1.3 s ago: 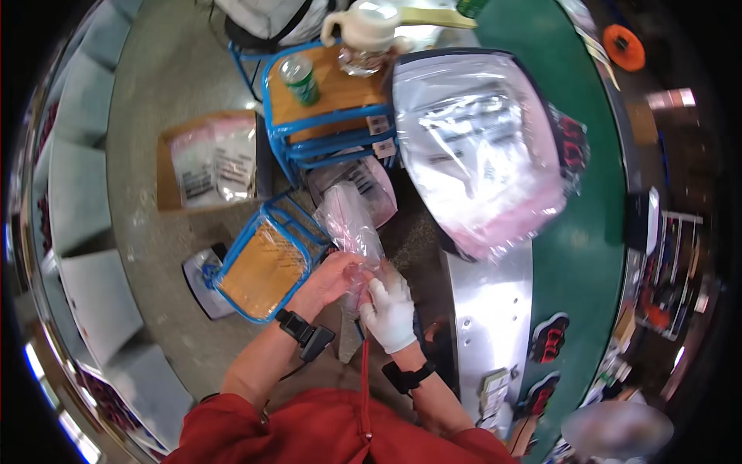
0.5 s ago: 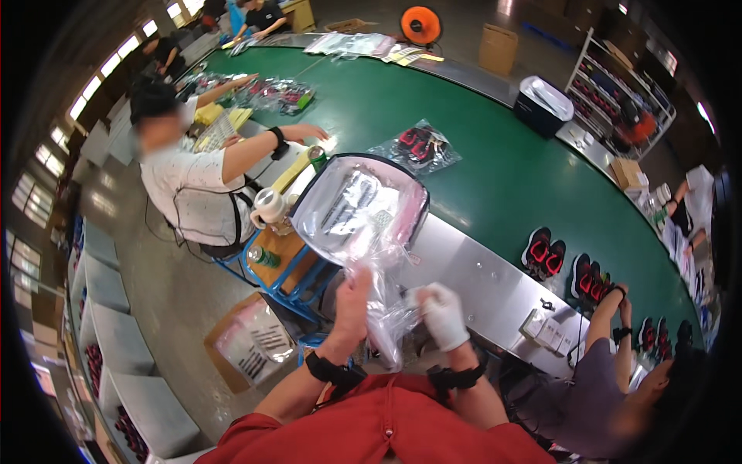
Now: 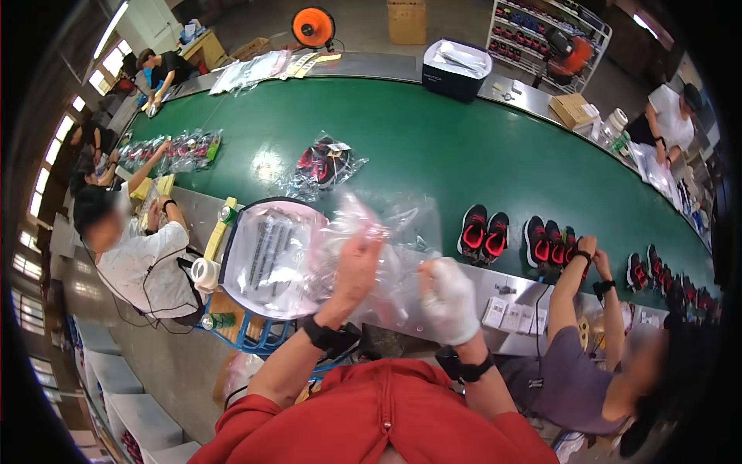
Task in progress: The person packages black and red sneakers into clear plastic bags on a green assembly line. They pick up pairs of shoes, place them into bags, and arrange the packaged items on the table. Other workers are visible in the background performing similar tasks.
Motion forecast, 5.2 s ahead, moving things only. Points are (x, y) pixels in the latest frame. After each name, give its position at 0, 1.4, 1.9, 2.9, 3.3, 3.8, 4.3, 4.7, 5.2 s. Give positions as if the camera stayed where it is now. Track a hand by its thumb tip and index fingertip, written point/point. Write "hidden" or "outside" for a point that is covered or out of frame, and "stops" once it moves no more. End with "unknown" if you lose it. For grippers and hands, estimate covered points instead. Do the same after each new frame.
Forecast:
bunch of clear plastic bags: (365, 255) (440, 163) (450, 174) (451, 217) (457, 191) (446, 194) (453, 176) (495, 252) (455, 178)
pair of black and red sneakers: (483, 234) (472, 231) (496, 225) (448, 190) (430, 178) (404, 161) stops
clear plastic bag: (406, 249) (442, 199) (446, 213) (467, 225) (432, 188) (406, 168) stops
clear plastic bag: hidden hidden hidden hidden hidden hidden (471, 212) (500, 251) (465, 219)
left hand: (381, 240)/(384, 248) (433, 176)/(430, 166) (449, 175)/(444, 177) (462, 260)/(463, 257) (459, 230)/(452, 222) (441, 194)/(444, 202) (449, 175)/(449, 177) (481, 296)/(489, 296) (455, 171)/(451, 171)
right hand: (423, 280)/(429, 268) (442, 259)/(457, 253) (533, 237)/(519, 229) (450, 243)/(454, 233) (419, 203)/(418, 202) (449, 212)/(439, 220) (495, 238)/(509, 229) (475, 246)/(473, 241) (506, 233)/(506, 229)

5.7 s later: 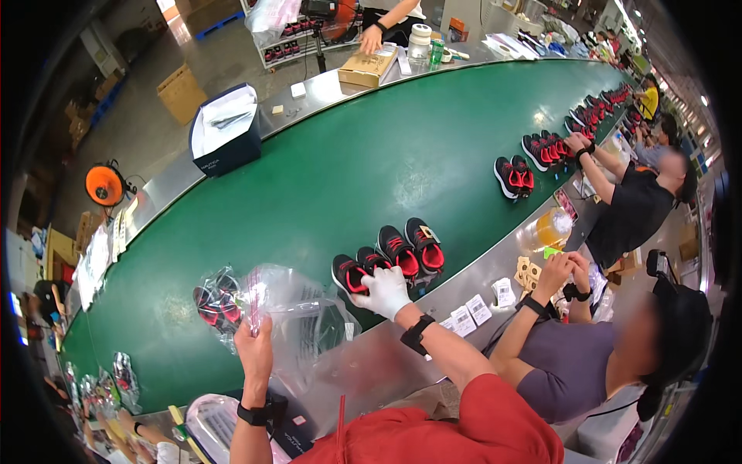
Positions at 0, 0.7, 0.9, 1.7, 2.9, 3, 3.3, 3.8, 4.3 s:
bunch of clear plastic bags: (284, 311) (292, 310) (280, 299) (270, 322) (252, 304) (253, 304) (233, 322) (269, 329) (337, 358)
pair of black and red sneakers: (358, 270) (328, 342) (317, 369) (302, 375) hidden hidden (214, 306) stops
clear plastic bag: (315, 327) (294, 332) (285, 360) (280, 363) hidden hidden (217, 325) stops
clear plastic bag: hidden hidden hidden hidden hidden hidden hidden (311, 340) (356, 354)
left hand: (268, 316)/(267, 319) (341, 337)/(339, 330) (294, 300)/(295, 299) (276, 326)/(281, 324) (266, 334)/(261, 329) (268, 340)/(263, 335) (228, 324)/(233, 321) (247, 328)/(247, 320) (361, 402)/(364, 397)
right hand: (356, 297)/(370, 288) (335, 369)/(346, 354) (338, 399)/(339, 380) (319, 397)/(311, 383) (277, 320)/(281, 313) (271, 321)/(274, 315) (279, 358)/(285, 355) (349, 321)/(356, 314) (317, 335)/(315, 323)

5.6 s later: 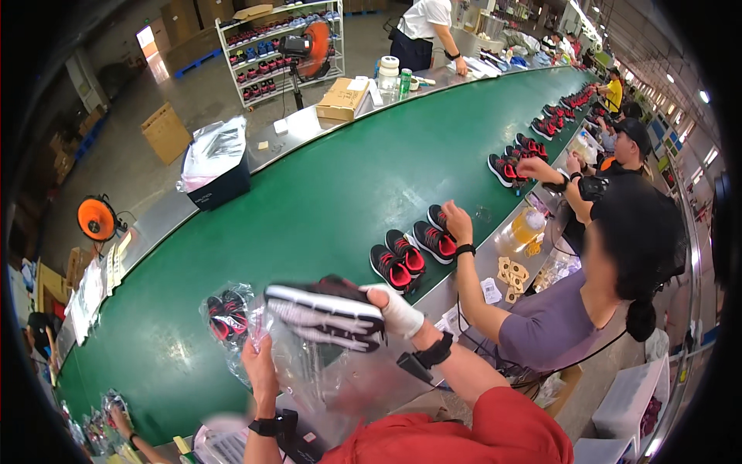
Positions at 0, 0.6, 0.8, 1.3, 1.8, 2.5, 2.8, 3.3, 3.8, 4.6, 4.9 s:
bunch of clear plastic bags: (278, 354) (319, 304) (314, 337) (274, 325) (293, 359) (331, 316) (330, 322) (265, 333) (288, 340) (323, 372) (336, 381)
pair of black and red sneakers: (327, 312) (326, 369) (306, 345) (272, 295) (234, 318) stops
pair of black and red sneakers: (397, 260) (397, 260) (397, 260) (397, 260) (397, 260) (397, 260) (397, 260) (384, 266) (364, 265) (329, 316) (315, 336)
clear plastic bag: (325, 365) (312, 357) (301, 350) (273, 309) (241, 323) stops
clear plastic bag: hidden hidden hidden hidden (317, 391) (354, 346) (353, 325) (314, 337) (331, 349) (340, 387) (318, 381)
left hand: (264, 337)/(265, 335) (327, 335)/(328, 329) (316, 367)/(312, 366) (303, 358)/(296, 352) (269, 341)/(276, 336) (350, 349)/(341, 340) (320, 355)/(315, 357) (251, 340)/(247, 335) (274, 339)/(272, 344) (370, 365)/(365, 358) (369, 408)/(369, 403)
right hand: (354, 300)/(348, 310) (331, 400)/(330, 390) (317, 362)/(318, 349) (281, 334)/(280, 327) (297, 360)/(302, 368) (328, 356)/(324, 339) (328, 347)/(326, 328) (355, 313)/(358, 293) (381, 274)/(379, 270) (337, 409)/(329, 403) (330, 378)/(322, 361)

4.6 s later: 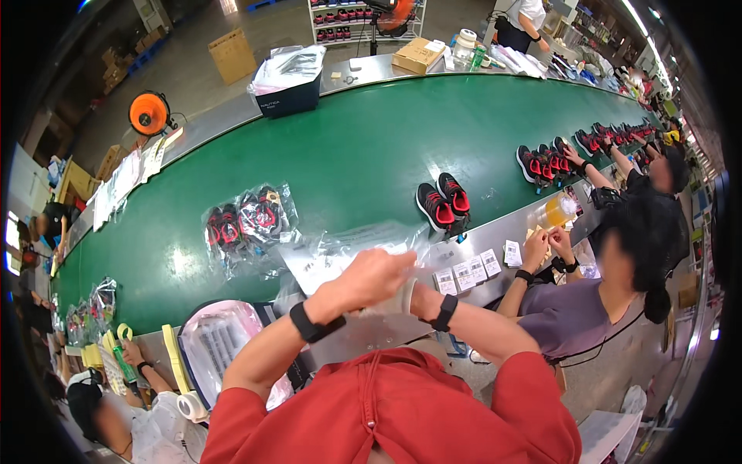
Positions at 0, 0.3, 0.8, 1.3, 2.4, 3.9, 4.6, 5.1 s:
bunch of clear plastic bags: (354, 258) (362, 272) (331, 209) (337, 226) (308, 219) (365, 249) (368, 239) (322, 240)
pair of black and red sneakers: (374, 210) (355, 225) (324, 177) (280, 203) stops
pair of black and red sneakers: (443, 202) (443, 202) (443, 202) (443, 202) (443, 202) (359, 300) (353, 282) (363, 253)
clear plastic bag: (377, 255) (355, 249) (331, 181) (287, 207) stops
clear plastic bag: hidden hidden hidden (349, 262) (327, 266) (379, 259) (360, 270) (350, 269)
left hand: (400, 260)/(397, 254) (385, 309)/(386, 303) (326, 231)/(323, 222) (315, 213)/(314, 205) (292, 208)/(289, 214) (404, 264)/(404, 261) (353, 261)/(349, 259) (317, 261)/(310, 268)
right hand: (351, 307)/(345, 299) (354, 275)/(351, 257) (302, 221)/(312, 210) (365, 237)/(366, 248) (366, 248)/(364, 241) (350, 319)/(349, 306) (345, 293)/(350, 282) (340, 281)/(337, 273)

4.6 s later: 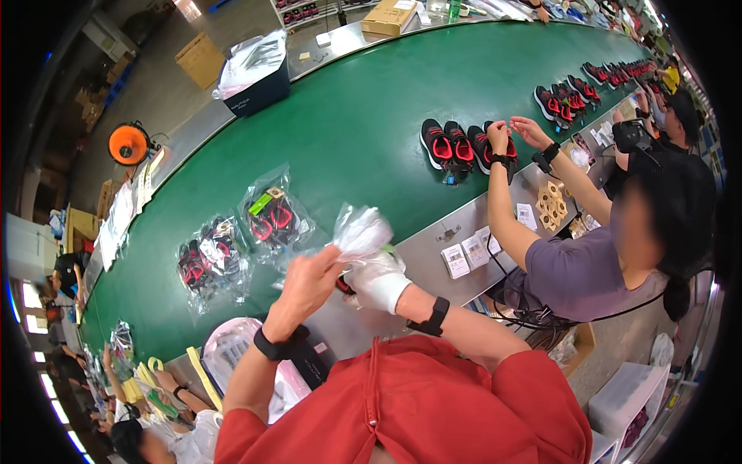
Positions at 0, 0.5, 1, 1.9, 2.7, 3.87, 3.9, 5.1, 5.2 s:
bunch of clear plastic bags: (357, 235) (310, 244) (339, 220) (307, 245) (349, 201) (323, 202) (321, 203) (352, 263) (376, 261)
pair of black and red sneakers: (354, 278) (356, 249) (320, 201) (266, 220) stops
pair of black and red sneakers: (446, 145) (446, 145) (446, 145) (446, 145) (446, 145) (405, 169) (406, 168) (382, 207) (376, 214)
clear plastic bag: (359, 264) (351, 264) (331, 205) (284, 207) stops
clear plastic bag: hidden hidden hidden (331, 266) (368, 208) (360, 259) (362, 258) (379, 221) (377, 224)
left hand: (345, 262)/(340, 261) (309, 268)/(303, 276) (356, 263)/(352, 261) (260, 224)/(263, 211) (350, 235)/(352, 232) (318, 212)/(316, 215) (315, 213)/(314, 216) (391, 284)/(390, 284) (417, 288)/(417, 285)
right hand: (348, 291)/(352, 278) (341, 279)/(337, 270) (319, 222)/(319, 212) (399, 221)/(402, 231) (360, 270)/(356, 248) (395, 193)/(408, 185) (396, 192)/(408, 183) (389, 235)/(385, 226) (380, 242)/(372, 232)

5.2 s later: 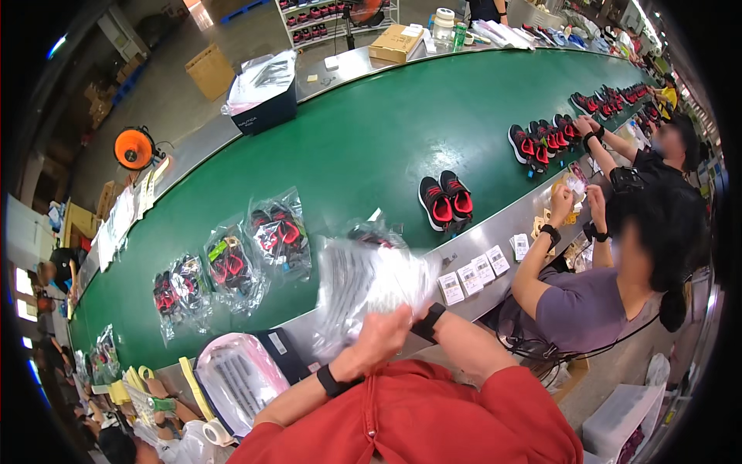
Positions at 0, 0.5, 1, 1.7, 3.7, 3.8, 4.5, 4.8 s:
bunch of clear plastic bags: (369, 290) (335, 239) (332, 254) (397, 286) (346, 244) (339, 246) (358, 278) (362, 253)
pair of black and red sneakers: (373, 240) (311, 209) stops
pair of black and red sneakers: (445, 200) (445, 200) (445, 200) (445, 200) (385, 307) (381, 307) hidden hidden
clear plastic bag: (373, 249) (315, 212) stops
clear plastic bag: hidden hidden (366, 267) (402, 281) (326, 290) (328, 297) (377, 279) (363, 242)
left hand: (407, 318)/(407, 315) (340, 259)/(337, 254) (307, 238)/(310, 233) (401, 343)/(395, 343) (390, 240)/(387, 244) (383, 231)/(381, 235) (412, 311)/(409, 307) (391, 284)/(385, 282)
right hand: (375, 270)/(368, 260) (321, 242)/(313, 251) (399, 258)/(404, 262) (382, 272)/(382, 262) (387, 334)/(390, 320) (389, 340)/(389, 326) (359, 284)/(361, 272) (351, 252)/(354, 246)

